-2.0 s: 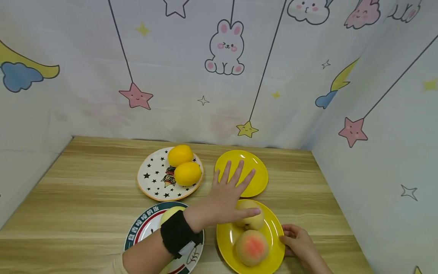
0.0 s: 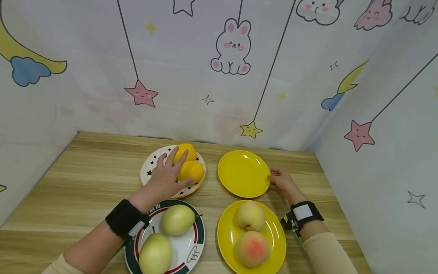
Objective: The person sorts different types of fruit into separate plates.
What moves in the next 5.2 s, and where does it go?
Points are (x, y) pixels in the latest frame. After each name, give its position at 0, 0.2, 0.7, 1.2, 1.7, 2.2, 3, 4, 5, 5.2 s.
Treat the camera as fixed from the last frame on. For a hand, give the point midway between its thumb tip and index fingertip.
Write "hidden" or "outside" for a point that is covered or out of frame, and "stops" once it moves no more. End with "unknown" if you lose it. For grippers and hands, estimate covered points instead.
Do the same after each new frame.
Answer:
yellow lemon: (191, 172) (191, 172) (192, 170) (191, 170) (191, 170) (192, 171) (192, 172) (194, 172) (212, 165) (215, 164)
left hand: (187, 164) (190, 164) (199, 164) (201, 168) (199, 171) (199, 170) (198, 171) (199, 172) (217, 166) (220, 165)

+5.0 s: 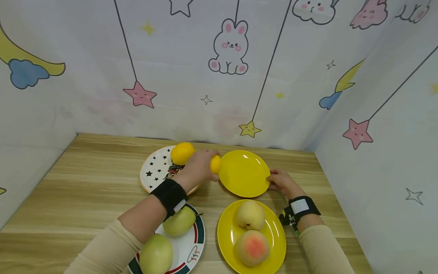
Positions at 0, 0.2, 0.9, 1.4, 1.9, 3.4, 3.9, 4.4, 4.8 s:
yellow lemon: (211, 164) (214, 164) (225, 162) (232, 164) (238, 166) (247, 177) (247, 178) (247, 178) (245, 181)
left hand: (216, 165) (219, 165) (228, 162) (235, 164) (241, 168) (249, 178) (249, 178) (252, 174) (256, 167)

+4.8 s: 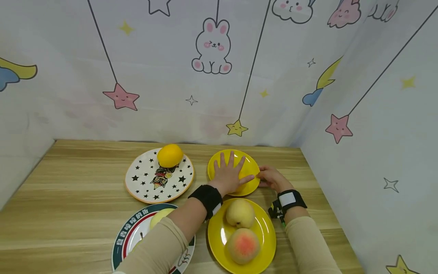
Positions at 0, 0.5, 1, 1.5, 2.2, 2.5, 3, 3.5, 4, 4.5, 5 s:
yellow lemon: (170, 156) (170, 156) (170, 156) (170, 156) (170, 156) (170, 156) (174, 155) (174, 155) (175, 155) (174, 153) (180, 150)
left hand: (244, 166) (240, 159) (228, 152) (206, 143) (183, 145) (181, 146) (181, 151) (181, 152) (177, 154) (177, 153) (184, 151)

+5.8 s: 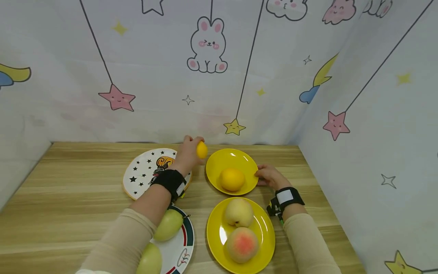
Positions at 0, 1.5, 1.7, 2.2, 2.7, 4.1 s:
yellow lemon: (198, 150) (218, 158) (221, 159) (227, 163) (228, 164) (225, 166)
left hand: (202, 151) (221, 158) (223, 159) (228, 163) (229, 163) (217, 146)

